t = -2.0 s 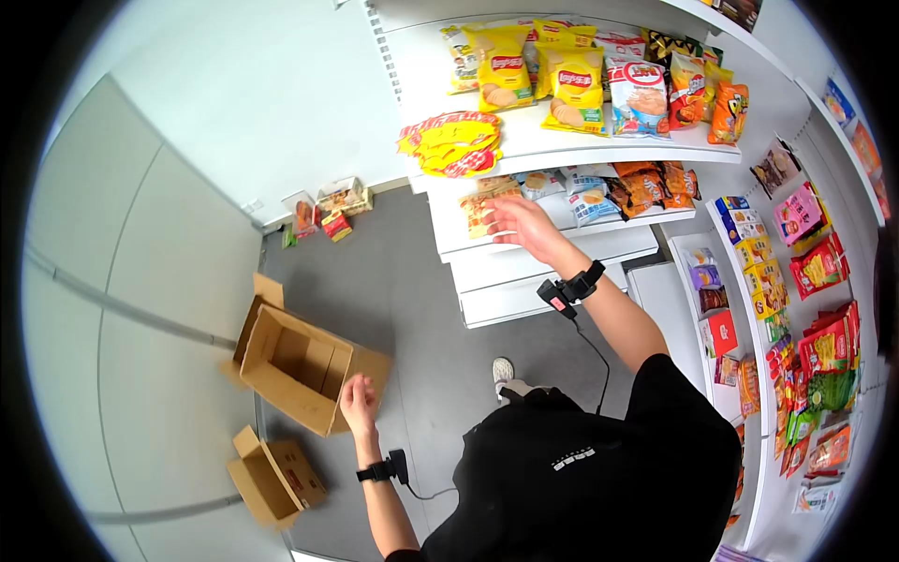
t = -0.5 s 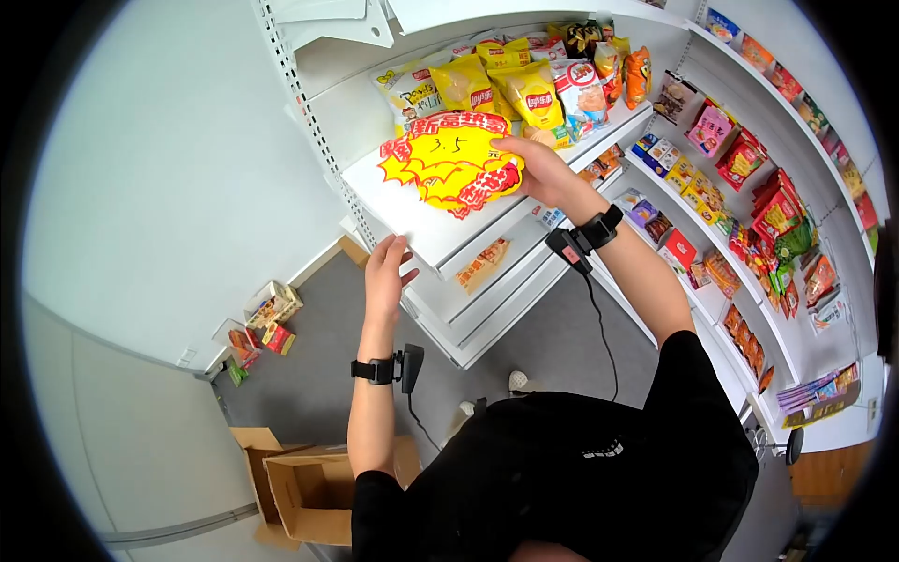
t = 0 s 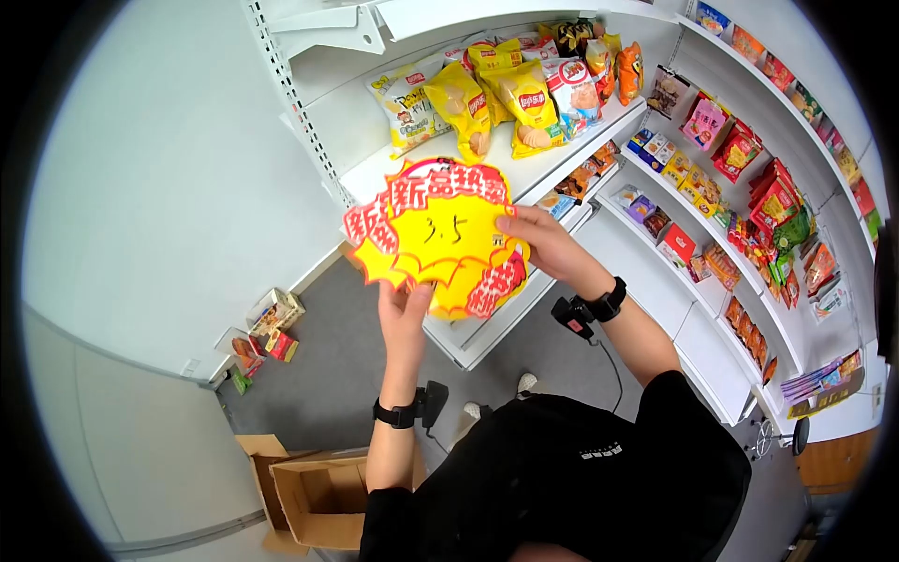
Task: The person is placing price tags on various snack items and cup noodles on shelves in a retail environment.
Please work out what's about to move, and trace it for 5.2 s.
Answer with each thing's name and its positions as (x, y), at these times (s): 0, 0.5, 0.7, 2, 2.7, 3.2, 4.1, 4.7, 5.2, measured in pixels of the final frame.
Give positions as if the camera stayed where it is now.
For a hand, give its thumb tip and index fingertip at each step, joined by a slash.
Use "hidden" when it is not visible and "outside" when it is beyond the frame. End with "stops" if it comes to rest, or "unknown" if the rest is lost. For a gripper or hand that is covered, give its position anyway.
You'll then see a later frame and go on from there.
stack of yellow and red price tags: (438, 242) (508, 281) (584, 286) (601, 328) (558, 340) (554, 350) (545, 361) (543, 364) (529, 363)
yellow starburst 3.5 price tag: (448, 222) (523, 270) (596, 276) (617, 318) (583, 331) (581, 347) (565, 361) (565, 372) (566, 369)
white round 5.99 promotion tag: hidden hidden hidden (604, 279) (563, 307) (566, 325) (556, 351) (554, 357) (545, 352)
left hand: (423, 282)/(411, 260) (510, 314)/(491, 292) (573, 315)/(555, 296) (587, 354)/(574, 334) (539, 363)/(532, 339) (543, 363)/(541, 351) (545, 384)/(540, 372) (540, 384)/(533, 375) (528, 373)/(520, 376)
right hand: (500, 219)/(480, 221) (553, 270)/(542, 247) (614, 272)/(617, 220) (632, 302)/(626, 290) (594, 316)/(589, 311) (588, 328)/(587, 324) (577, 355)/(574, 354) stops

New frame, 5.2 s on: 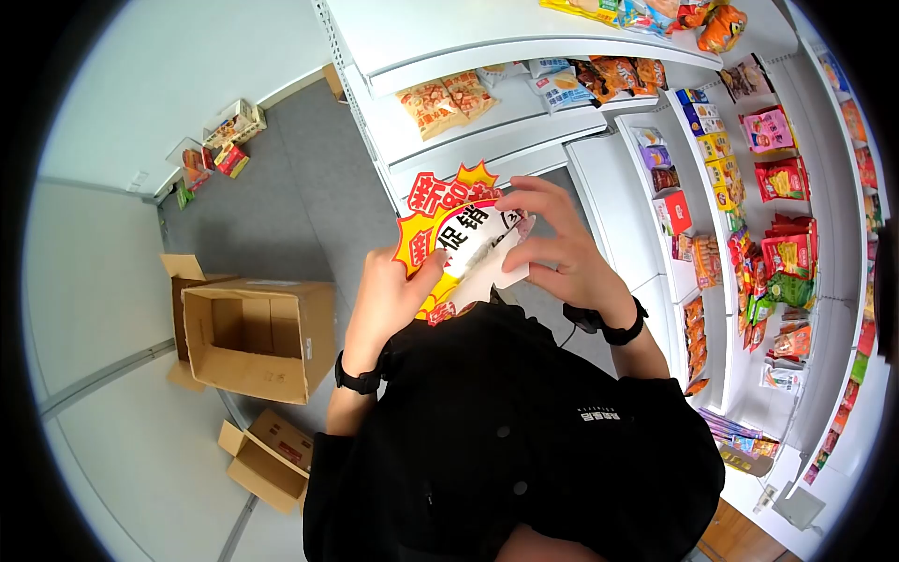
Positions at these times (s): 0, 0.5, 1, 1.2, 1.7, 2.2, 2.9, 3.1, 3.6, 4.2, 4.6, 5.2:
stack of yellow and red price tags: (447, 242) (427, 233) (402, 239) (396, 243) (389, 260) (411, 259) (558, 274) (563, 285) (536, 292) (572, 173) (560, 196) (572, 156)
yellow starburst 3.5 price tag: (489, 271) (496, 277) (484, 223) (495, 221) (490, 222) (541, 217) (645, 257) (636, 245) (604, 175) (559, 137) (543, 121) (561, 116)
white round 5.99 promotion tag: (475, 236) (455, 225) (418, 218) (418, 224) (406, 241) (430, 242) (568, 260) (572, 270) (541, 276) (577, 161) (561, 181) (582, 146)
left hand: (441, 254)/(431, 253) (412, 238)/(408, 239) (397, 240)/(396, 230) (389, 246)/(386, 234) (373, 266)/(370, 251) (397, 267)/(389, 249) (548, 282)/(542, 271) (556, 293)/(545, 280) (527, 303)/(519, 294) (568, 178)/(562, 174) (559, 208)/(546, 201) (567, 163)/(560, 159)
right hand: (525, 264)/(515, 266) (534, 276)/(534, 272) (532, 210)/(526, 202) (534, 198)/(526, 191) (528, 196)/(514, 188) (579, 227)/(565, 204) (675, 264)/(668, 252) (663, 248)/(662, 236) (623, 175)/(620, 174) (585, 129)/(585, 130) (568, 110)/(570, 105) (589, 114)/(594, 100)

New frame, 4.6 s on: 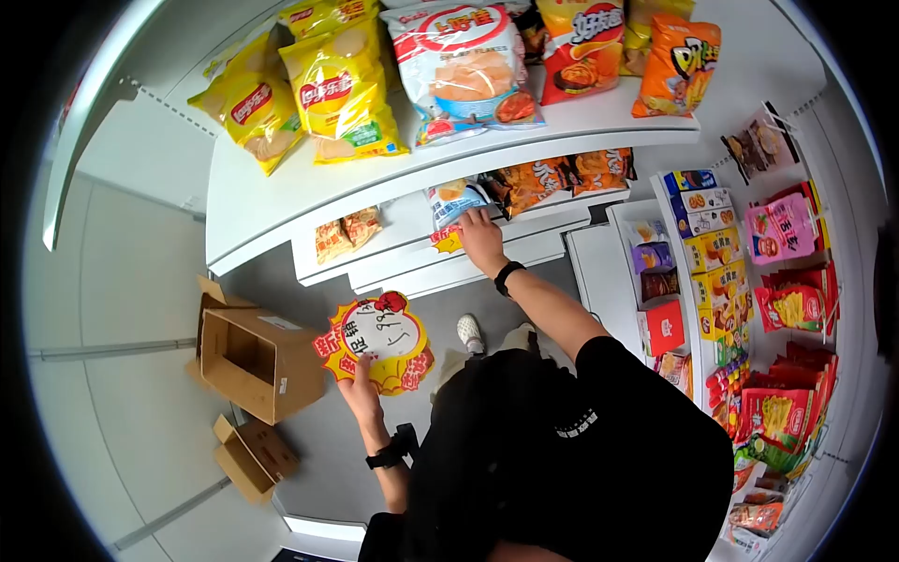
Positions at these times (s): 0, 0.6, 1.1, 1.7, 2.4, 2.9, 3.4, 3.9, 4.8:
stack of yellow and red price tags: (375, 344) (377, 311) (416, 336) (456, 430) (400, 462) (333, 439) (323, 424) (324, 438) (336, 453)
white round 5.99 promotion tag: (384, 329) (393, 299) (434, 332) (475, 432) (424, 463) (363, 441) (354, 484) (335, 490) (345, 481)
left hand: (364, 357)/(358, 348) (363, 321)/(366, 314) (398, 321)/(406, 312) (434, 416)/(449, 410) (366, 441)/(389, 436) (303, 429)/(330, 422) (294, 411)/(314, 406) (305, 439)/(323, 434) (319, 451)/(335, 453)
right hand: (462, 230)/(464, 224) (476, 236)/(482, 219) (441, 310)/(442, 291) (498, 418)/(506, 408) (448, 451)/(444, 443) (376, 429)/(378, 423) (377, 482)/(374, 482) (358, 490)/(350, 491) (363, 472)/(360, 470)

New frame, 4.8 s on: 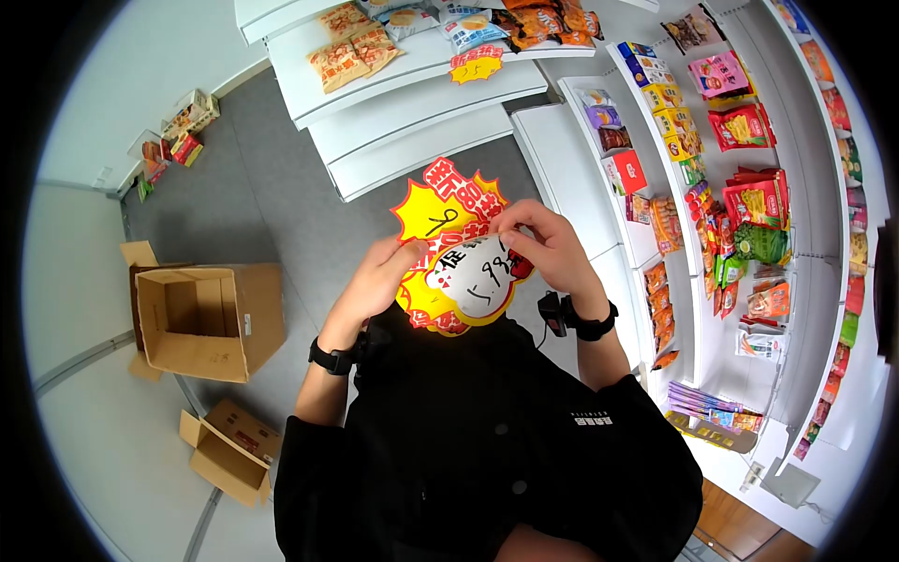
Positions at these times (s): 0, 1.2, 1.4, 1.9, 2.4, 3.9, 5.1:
stack of yellow and red price tags: (447, 242) (441, 263) (442, 266) (399, 260) (397, 250) (504, 177) (545, 68)
white round 5.99 promotion tag: (475, 277) (467, 307) (469, 311) (505, 312) (525, 256) (652, 98) outside
yellow starburst 28.88 price tag: (435, 281) (436, 293) (437, 295) (410, 283) (414, 276) (513, 200) (556, 83)
left hand: (423, 245)/(436, 251) (406, 264)/(420, 271) (407, 265)/(420, 274) (354, 257)/(371, 258) (362, 262)/(377, 254) (477, 186)/(479, 174) (526, 66)/(523, 62)
right hand: (508, 238)/(505, 234) (506, 297)/(504, 297) (508, 301)/(505, 301) (552, 300)/(554, 299) (574, 245)/(572, 238) (675, 105)/(672, 98) outside

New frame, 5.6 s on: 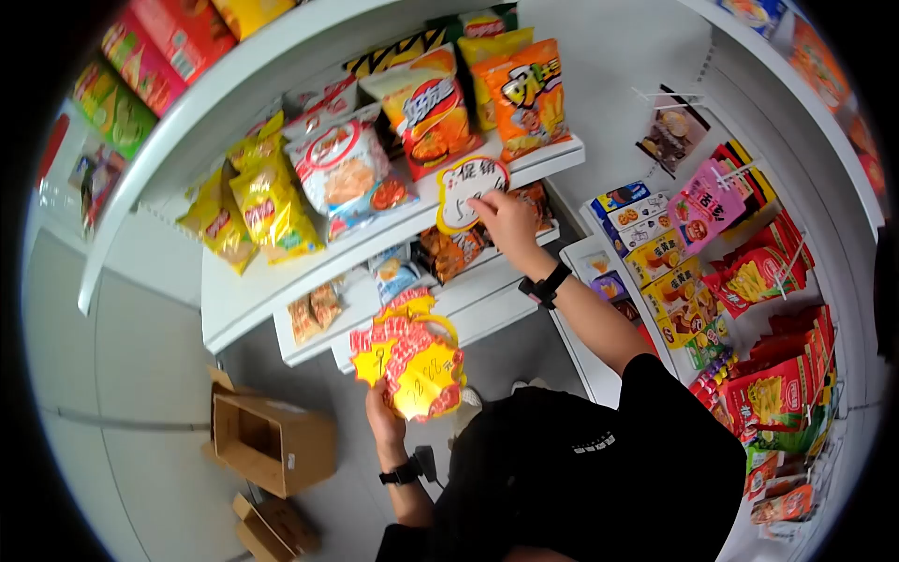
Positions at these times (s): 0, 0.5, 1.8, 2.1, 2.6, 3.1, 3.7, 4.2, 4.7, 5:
stack of yellow and red price tags: (409, 365) (420, 366) (363, 435) (399, 463) (529, 530) (567, 531) (625, 544) outside outside outside
yellow starburst 28.88 price tag: (424, 377) (436, 380) (373, 453) (405, 483) outside outside outside outside outside outside
left hand: (380, 381)/(387, 365) (388, 384)/(403, 378) (346, 434)/(359, 426) (383, 460)/(394, 447) (509, 529)/(516, 521) (552, 534)/(558, 520) (617, 544)/(623, 532) outside outside outside
right hand: (474, 203)/(487, 207) (451, 342)/(456, 334) (385, 450)/(385, 443) (422, 490)/(423, 459) outside outside outside outside outside outside

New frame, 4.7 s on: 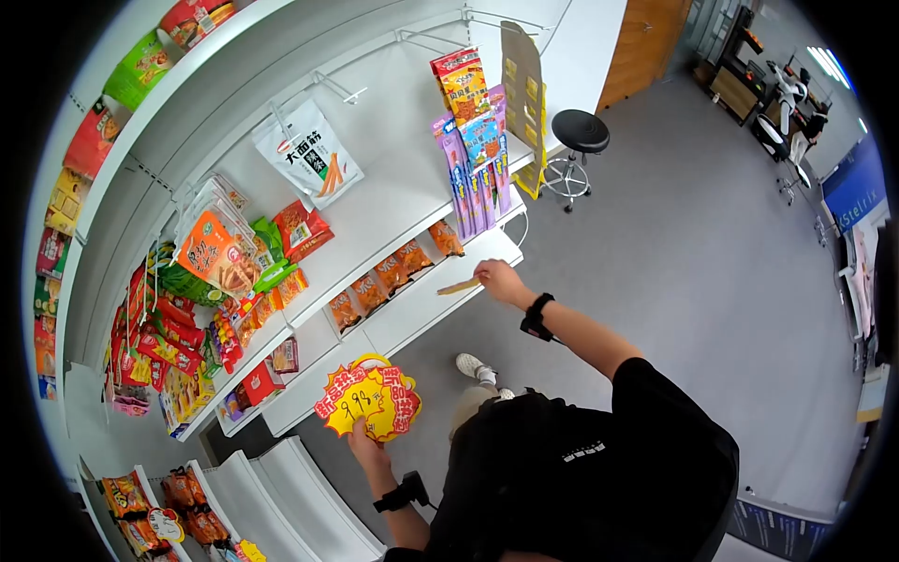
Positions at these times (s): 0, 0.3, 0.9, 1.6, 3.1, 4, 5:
stack of yellow and red price tags: (368, 399) (363, 353) (380, 344) (396, 347) (435, 426) (408, 385) (401, 372)
yellow starburst 28.88 price tag: (461, 287) (440, 237) (429, 217) (429, 219) (427, 257) (423, 204) (430, 213)
left hand: (360, 417)/(357, 408) (355, 368)/(352, 362) (378, 363)/(374, 362) (398, 368)/(393, 366) (436, 442)/(431, 442) (406, 403)/(398, 402) (399, 390)/(392, 388)
right hand: (481, 276)/(477, 274) (456, 225)/(453, 224) (441, 206)/(442, 201) (442, 214)/(443, 200) (448, 250)/(436, 240) (440, 216)/(443, 208) (440, 218)/(443, 222)

